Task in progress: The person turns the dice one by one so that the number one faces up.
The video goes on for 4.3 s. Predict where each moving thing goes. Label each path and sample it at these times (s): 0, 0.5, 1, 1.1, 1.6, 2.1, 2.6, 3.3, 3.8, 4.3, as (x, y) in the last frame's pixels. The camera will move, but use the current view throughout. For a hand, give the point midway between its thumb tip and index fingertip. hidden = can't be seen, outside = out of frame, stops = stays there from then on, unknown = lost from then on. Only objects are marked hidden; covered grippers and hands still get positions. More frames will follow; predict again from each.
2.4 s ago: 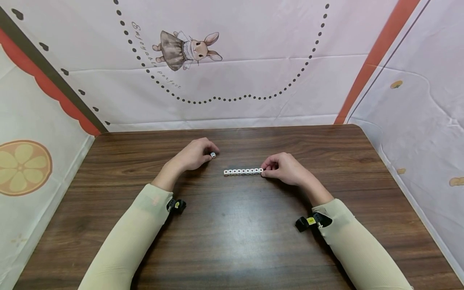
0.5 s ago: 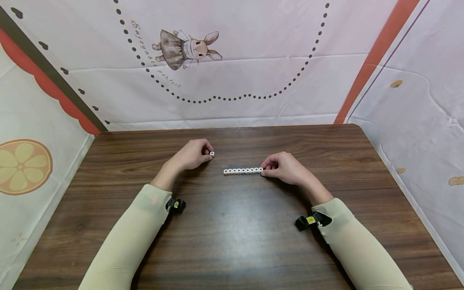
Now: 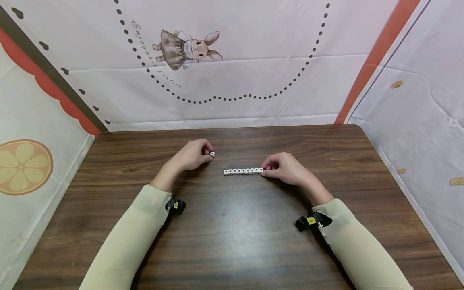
small white die: (212, 154) (212, 154) (211, 154) (211, 154) (211, 157) (212, 164) (215, 168) (219, 172) stops
left hand: (208, 156) (208, 156) (207, 156) (207, 156) (207, 160) (208, 165) (211, 170) (215, 174) stops

